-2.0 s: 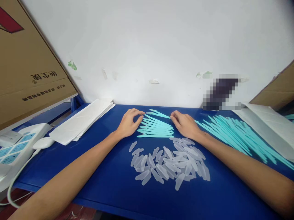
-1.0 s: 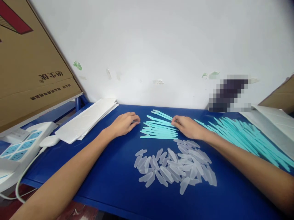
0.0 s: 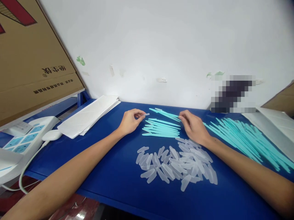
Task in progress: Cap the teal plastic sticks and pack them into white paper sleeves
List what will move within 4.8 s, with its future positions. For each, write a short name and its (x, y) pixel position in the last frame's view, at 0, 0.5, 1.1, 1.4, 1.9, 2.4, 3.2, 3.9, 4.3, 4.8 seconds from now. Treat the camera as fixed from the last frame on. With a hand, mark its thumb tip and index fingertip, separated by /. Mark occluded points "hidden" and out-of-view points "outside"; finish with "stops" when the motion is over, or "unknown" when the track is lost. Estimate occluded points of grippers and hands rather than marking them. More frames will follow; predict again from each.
teal plastic stick: hidden hidden hidden hidden hidden (162, 122) (169, 109) (166, 114) stops
clear plastic cap: hidden hidden hidden hidden hidden (148, 106) (149, 111) (148, 110) (151, 113) hidden
left hand: (145, 116)/(146, 115) (144, 114)/(147, 113) (152, 118)/(154, 117) (165, 128)/(162, 130) (178, 139)/(176, 139) (151, 109)/(147, 112) (147, 112)/(146, 115) (147, 110)/(146, 113) (150, 114)/(149, 115) (153, 110)/(155, 108)
right hand: (180, 117)/(180, 120) (178, 118)/(178, 121) (178, 115)/(180, 118) (173, 122)/(173, 122) (173, 122)/(174, 124) (173, 122)/(174, 124) (178, 117)/(181, 120) (176, 118)/(178, 121) stops

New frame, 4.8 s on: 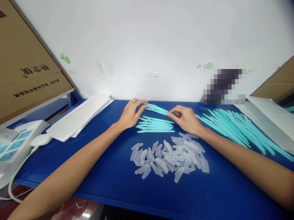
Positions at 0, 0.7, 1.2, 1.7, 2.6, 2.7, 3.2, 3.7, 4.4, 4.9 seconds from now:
teal plastic stick: hidden hidden hidden (160, 106) (164, 105) (161, 106) (158, 110) (159, 113) hidden hidden
clear plastic cap: hidden hidden hidden (134, 102) (141, 109) (142, 109) (144, 109) hidden hidden hidden
left hand: (145, 107)/(147, 104) (167, 135)/(175, 136) (163, 126)/(163, 127) (136, 106)/(133, 101) (141, 107)/(140, 108) (142, 108)/(141, 108) (144, 109)/(144, 109) (146, 112)/(147, 109) (175, 141)/(181, 134) (172, 137)/(172, 134)
right hand: (167, 114)/(169, 117) (167, 119)/(169, 120) (166, 117)/(167, 120) (170, 111)/(172, 114) (175, 105)/(177, 105) (173, 107)/(173, 106) (170, 110)/(169, 110) (171, 112)/(171, 111) (168, 121)/(168, 123) (166, 121)/(167, 125)

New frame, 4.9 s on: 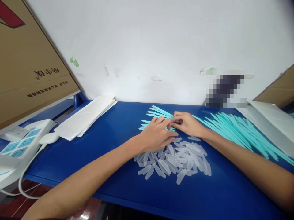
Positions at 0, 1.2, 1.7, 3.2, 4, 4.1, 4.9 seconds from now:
clear plastic cap: (178, 140) (147, 109) (146, 109) hidden hidden hidden hidden
clear plastic cap: hidden hidden hidden (166, 122) (144, 107) stops
left hand: (175, 139)/(175, 137) (147, 108)/(147, 109) (145, 107)/(145, 109) (162, 124)/(163, 124) (145, 107)/(143, 109) (145, 108)/(142, 108) (143, 106)/(141, 107)
right hand: (169, 123)/(169, 127) (176, 112)/(177, 114) (177, 112)/(177, 113) (168, 123)/(170, 125) (172, 118)/(174, 121) stops

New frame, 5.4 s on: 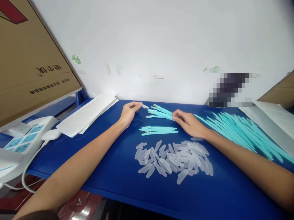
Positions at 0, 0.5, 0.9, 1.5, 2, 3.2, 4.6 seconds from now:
clear plastic cap: (145, 106) (150, 113) (150, 114) hidden hidden hidden hidden
left hand: (143, 104)/(143, 106) (150, 112)/(148, 114) (150, 114)/(149, 113) (168, 145)/(171, 144) (171, 149)/(169, 149) (148, 108)/(146, 105) (160, 128)/(160, 128)
right hand: (173, 117)/(175, 121) (174, 117)/(176, 119) (171, 120)/(173, 120) (169, 124)/(171, 126) (170, 122)/(172, 125) (177, 113)/(178, 116) (170, 127)/(172, 129)

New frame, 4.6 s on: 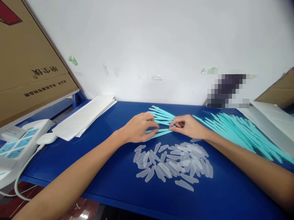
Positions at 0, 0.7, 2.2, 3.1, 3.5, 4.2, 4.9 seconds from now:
teal plastic stick: (161, 131) (161, 131) (164, 107) (159, 111) (162, 115) hidden hidden
clear plastic cap: hidden (166, 123) (144, 108) (142, 108) (149, 114) hidden hidden
clear plastic cap: hidden (152, 141) (152, 141) (152, 141) (152, 141) (154, 140) (140, 112)
left hand: (159, 130)/(159, 130) (164, 125)/(165, 124) (143, 106)/(142, 110) (141, 104)/(140, 110) (150, 114)/(148, 117) (157, 143)/(153, 142) (141, 115)/(145, 110)
right hand: (169, 129)/(171, 130) (169, 131)/(173, 131) (175, 112)/(176, 113) (174, 113)/(174, 114) (174, 114)/(175, 115) (177, 112)/(177, 114) (179, 112)/(179, 115)

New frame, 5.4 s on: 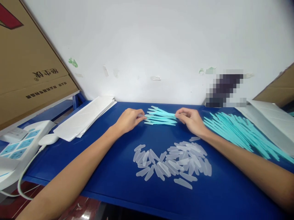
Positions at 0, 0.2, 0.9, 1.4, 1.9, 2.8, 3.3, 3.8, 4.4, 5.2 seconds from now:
white paper sleeve: (85, 117) (85, 117) (85, 117) (85, 117) (85, 117) (85, 117) (91, 110) (60, 63) (112, 102) (124, 104)
bundle of capped teal sticks: hidden (161, 116) (161, 116) (161, 116) (161, 116) (160, 117) (157, 116) (161, 100) (147, 118) (149, 107)
left hand: (146, 117)/(145, 118) (145, 112)/(146, 116) (146, 114)/(145, 113) (148, 114)/(148, 110) (149, 115)/(148, 109) (128, 101)/(129, 98) (105, 109)/(95, 102) (75, 73)/(65, 60) (96, 89)/(115, 94) (112, 98)/(120, 95)
right hand: (176, 115)/(177, 117) (176, 114)/(178, 117) (174, 115)/(174, 118) (174, 115)/(174, 118) (176, 115)/(176, 118) (166, 121)/(166, 108) (159, 122)/(160, 119) (161, 108)/(160, 107) (150, 121)/(156, 125) (150, 115)/(146, 105)

